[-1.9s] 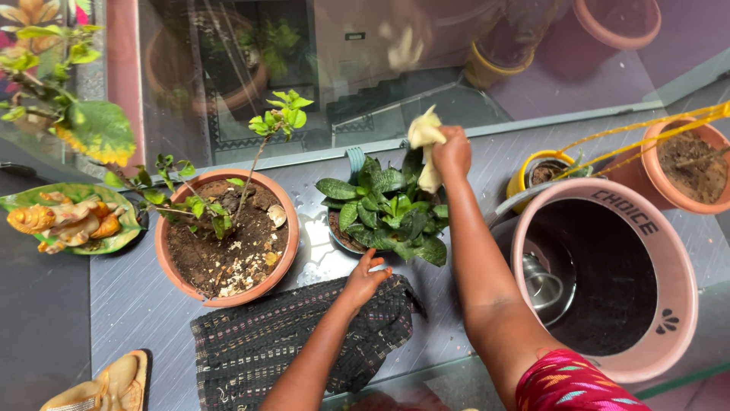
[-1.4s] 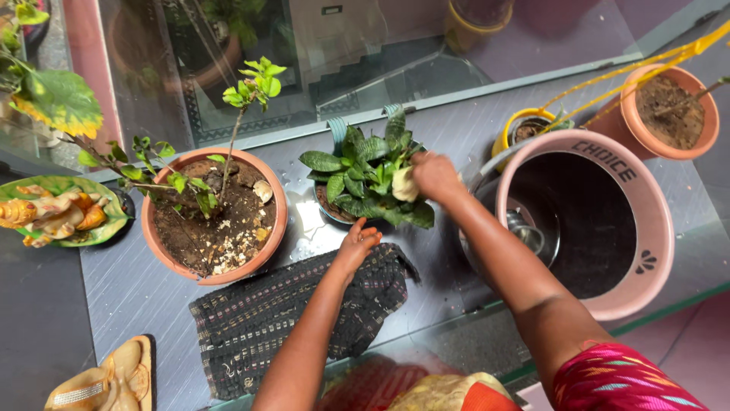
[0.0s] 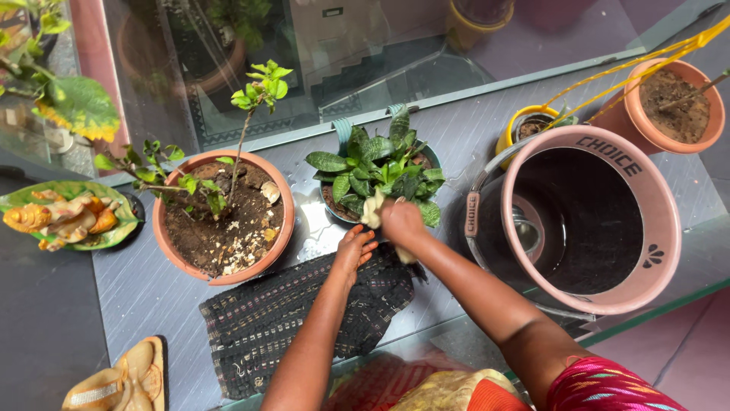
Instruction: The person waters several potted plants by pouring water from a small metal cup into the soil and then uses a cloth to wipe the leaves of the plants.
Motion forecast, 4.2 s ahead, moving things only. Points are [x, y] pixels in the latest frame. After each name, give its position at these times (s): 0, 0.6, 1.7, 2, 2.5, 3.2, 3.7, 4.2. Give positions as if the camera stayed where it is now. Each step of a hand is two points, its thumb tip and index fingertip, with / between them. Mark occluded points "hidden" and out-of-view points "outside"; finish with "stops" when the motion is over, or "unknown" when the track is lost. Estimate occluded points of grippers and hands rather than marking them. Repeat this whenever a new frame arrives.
yellow cloth: [375, 211] [408, 162] [412, 232] [399, 225] [376, 254] outside outside outside
left hand: [370, 234]/[365, 226] [367, 235]/[361, 228] [392, 228]/[385, 216] [395, 238]/[382, 216] [351, 241]/[351, 224] outside outside outside
right hand: [384, 220]/[378, 213] [413, 169]/[412, 166] [401, 221]/[397, 209] [405, 221]/[405, 206] [380, 243]/[371, 218] outside/[213, 377] outside outside/[227, 400]

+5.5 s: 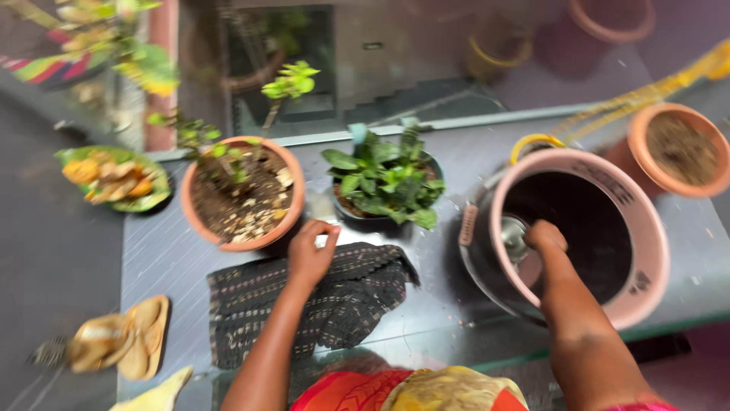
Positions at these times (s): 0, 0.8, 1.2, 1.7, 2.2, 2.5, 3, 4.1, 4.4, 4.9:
small steel cup: [514, 239] [519, 234] [569, 205] [376, 177] [287, 187] [289, 187] [293, 184] [290, 183] stops
left hand: [337, 229]/[332, 231] [332, 231]/[328, 233] [349, 232]/[345, 233] [355, 237]/[311, 189] [318, 217]/[280, 191] [322, 218]/[294, 192] [331, 205]/[303, 190] [327, 204]/[304, 189] stops
right hand: [533, 235]/[536, 232] [530, 220]/[529, 228] [594, 211]/[592, 215] [413, 174]/[413, 172] [317, 177]/[320, 167] [303, 212]/[299, 182] [306, 204]/[314, 187] [302, 203]/[303, 183] [298, 205]/[301, 183] [296, 207]/[299, 182]

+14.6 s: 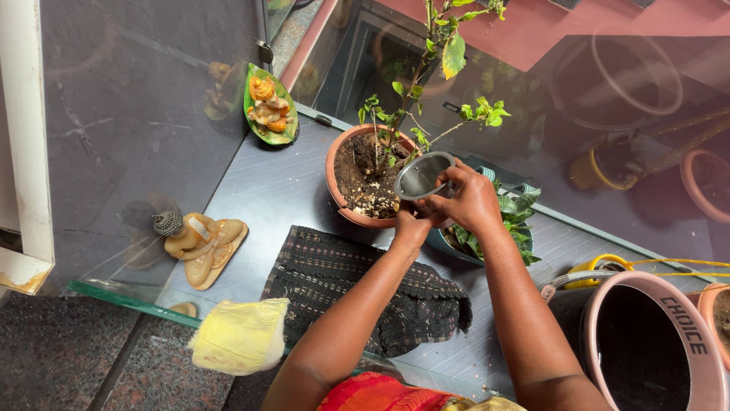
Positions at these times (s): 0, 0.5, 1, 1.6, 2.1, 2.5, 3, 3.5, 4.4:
small steel cup: [424, 177] [424, 177] [423, 178] [423, 178] [424, 178] [425, 177] [426, 174] [416, 166] [409, 169]
left hand: [446, 212]/[427, 195] [447, 213]/[425, 191] [447, 213]/[426, 193] [447, 213]/[429, 194] [447, 214]/[427, 193] [447, 214]/[428, 194] [447, 211]/[427, 186] [435, 207]/[418, 180] [430, 210]/[412, 184]
right hand: [430, 202]/[443, 182] [429, 202]/[442, 182] [428, 202]/[442, 183] [429, 202]/[442, 182] [429, 203]/[442, 183] [431, 202]/[443, 183] [432, 198]/[446, 180] [421, 192]/[436, 173] [411, 195]/[428, 175]

